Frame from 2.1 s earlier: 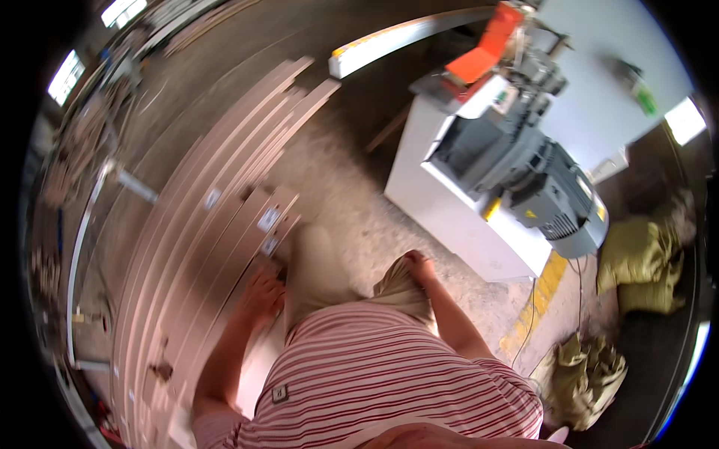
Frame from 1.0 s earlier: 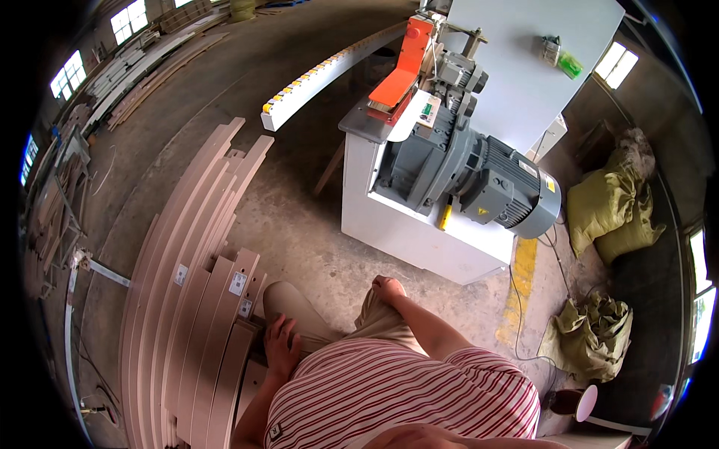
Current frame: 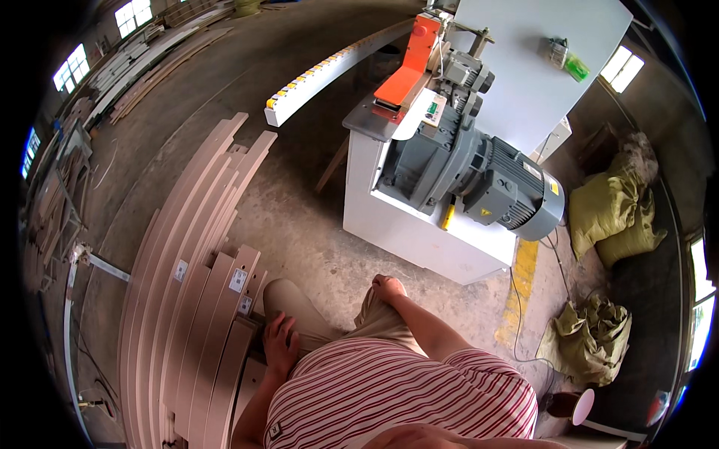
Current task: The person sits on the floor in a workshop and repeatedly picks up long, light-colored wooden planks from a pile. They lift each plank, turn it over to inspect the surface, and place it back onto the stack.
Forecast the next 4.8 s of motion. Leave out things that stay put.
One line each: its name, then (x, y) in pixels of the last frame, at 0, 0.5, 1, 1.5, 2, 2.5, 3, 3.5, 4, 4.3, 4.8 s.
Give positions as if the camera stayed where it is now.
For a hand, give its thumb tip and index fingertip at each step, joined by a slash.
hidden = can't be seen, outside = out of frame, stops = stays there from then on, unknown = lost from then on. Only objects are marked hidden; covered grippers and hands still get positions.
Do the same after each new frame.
long light wooden plank with single holes: (419, 90) (419, 90) (387, 124) (374, 153) (352, 210) (313, 243) (302, 259) (299, 266) stops
left hand: (296, 335)/(292, 321) (296, 334)/(293, 321) (296, 334)/(293, 320) (295, 334)/(291, 319) (278, 299)/(269, 278) (285, 331)/(248, 294) (280, 345)/(239, 309) stops
right hand: (375, 284)/(375, 282) (367, 232)/(365, 237) (369, 158)/(366, 165) (362, 170)/(356, 177) (334, 209)/(332, 230) (320, 235)/(315, 254) (331, 216)/(323, 229) (336, 210)/(325, 222) stops

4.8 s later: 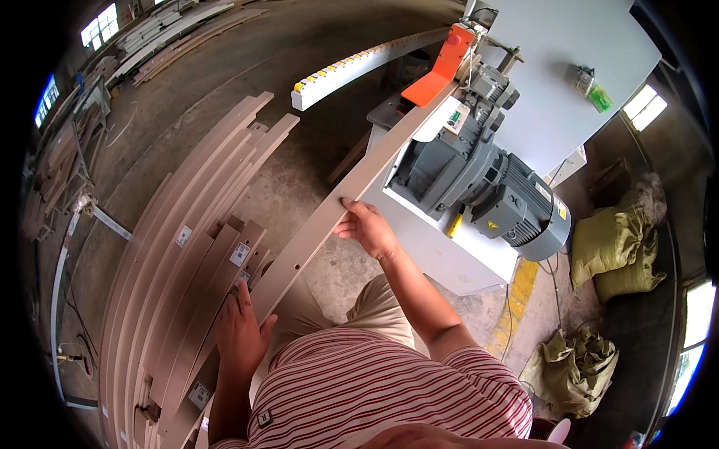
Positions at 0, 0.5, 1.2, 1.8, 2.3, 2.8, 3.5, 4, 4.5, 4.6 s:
long light wooden plank with single holes: (317, 231) (313, 235) (308, 239) (301, 248) (291, 261) (274, 281) (160, 328) (136, 370) (133, 346) (137, 335)
left hand: (271, 319)/(241, 280) (271, 320)/(241, 280) (271, 320)/(241, 280) (272, 320)/(243, 280) (273, 320)/(244, 282) (265, 325)/(245, 288) (171, 372)/(162, 348) (174, 345)/(158, 336) (167, 337)/(149, 326) (166, 340)/(148, 329)
right hand: (348, 200)/(337, 209) (346, 201)/(336, 210) (347, 202)/(338, 212) (346, 203)/(336, 213) (345, 204)/(335, 214) (343, 205)/(333, 213) (276, 192)/(273, 199) (301, 233)/(299, 237) (321, 249)/(319, 252) (321, 252)/(320, 256)

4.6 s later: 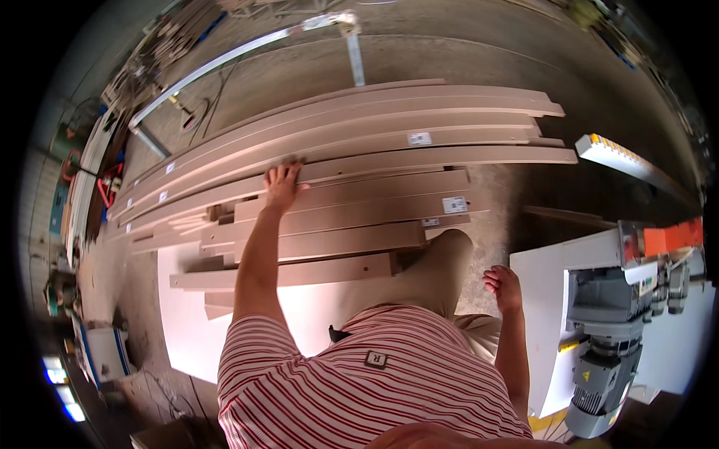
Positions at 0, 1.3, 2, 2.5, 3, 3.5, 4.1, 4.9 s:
long light wooden plank with single holes: (317, 172) (440, 158) stops
long light wooden plank with paired holes: hidden hidden hidden hidden hidden (679, 298) (679, 298) (652, 290)
left hand: (306, 185)/(301, 162) (361, 198)/(350, 175) (343, 191)/(341, 175) stops
right hand: (499, 267)/(494, 268) (495, 312)/(496, 313) (486, 319)/(485, 318) (485, 318)/(484, 317) (485, 317)/(485, 317) (486, 318)/(485, 318) (588, 280)/(580, 277) (597, 266)/(589, 270)

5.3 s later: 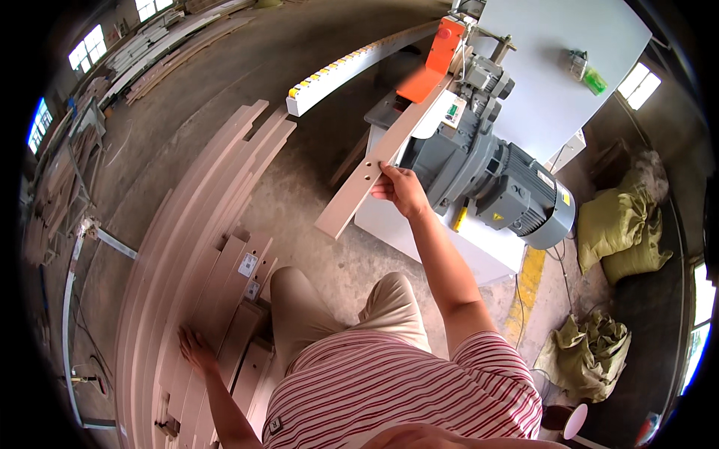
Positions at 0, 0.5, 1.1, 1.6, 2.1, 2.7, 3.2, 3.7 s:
long light wooden plank with paired holes: (379, 161) (355, 206) (356, 226) (355, 233) (345, 239) (335, 245) (328, 251) (320, 260)
left hand: (197, 334)/(184, 326) (256, 301)/(248, 282) (284, 339)/(252, 298) (283, 334)/(249, 296) (282, 332)/(249, 295) (283, 330)/(249, 292) (283, 329)/(248, 292) (266, 353)/(242, 321)
right hand: (385, 162)/(373, 175) (348, 214)/(341, 228) (367, 178)/(355, 192) (368, 179)/(357, 187) (351, 203)/(343, 210) (355, 196)/(345, 204) (354, 198)/(345, 205) (346, 196)/(335, 208)

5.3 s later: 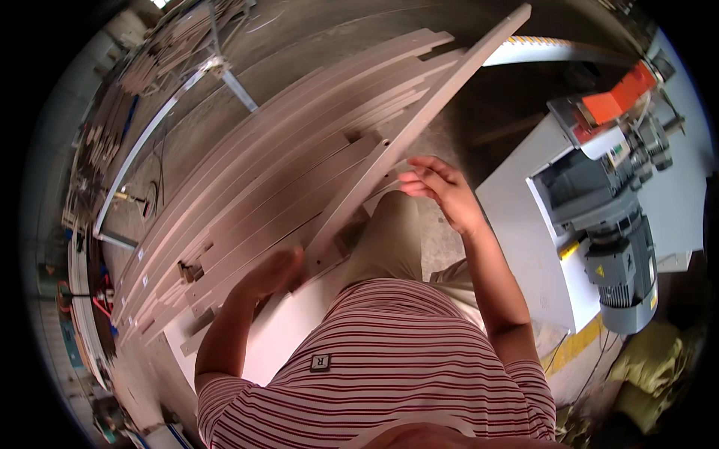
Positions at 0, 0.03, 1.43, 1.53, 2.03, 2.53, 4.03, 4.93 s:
long light wooden plank with paired holes: (320, 238) (309, 231) (219, 205) (215, 203) (219, 198) (223, 184) stops
left hand: (299, 249)/(310, 255) (298, 247)/(302, 244) (221, 201)/(210, 193) (219, 200)/(209, 191) (240, 197)/(216, 193) (279, 202)/(255, 191) (274, 203)/(259, 194) (269, 202)/(256, 192)
right hand: (422, 170)/(410, 164) (421, 172)/(410, 166) (453, 211)/(450, 214) (454, 211)/(451, 214) (456, 225)/(453, 227) (478, 262)/(479, 260) (476, 262)/(484, 250) (521, 197)/(513, 200)

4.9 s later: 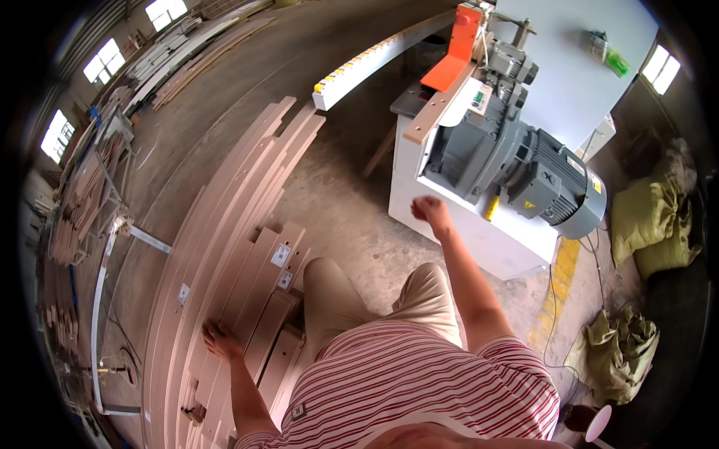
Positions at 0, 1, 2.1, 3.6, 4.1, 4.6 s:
long light wooden plank with paired holes: (436, 109) (409, 151) (346, 239) (356, 211) (348, 225) (339, 242)
left hand: (220, 324)/(206, 322) (227, 320)/(214, 320) (321, 315)/(283, 280) (311, 318)/(275, 284) (312, 314)/(277, 281) (313, 313)/(281, 278)
right hand: (417, 199)/(413, 206) (410, 159)/(400, 166) (352, 244)/(349, 268) (363, 222)/(357, 235) stops

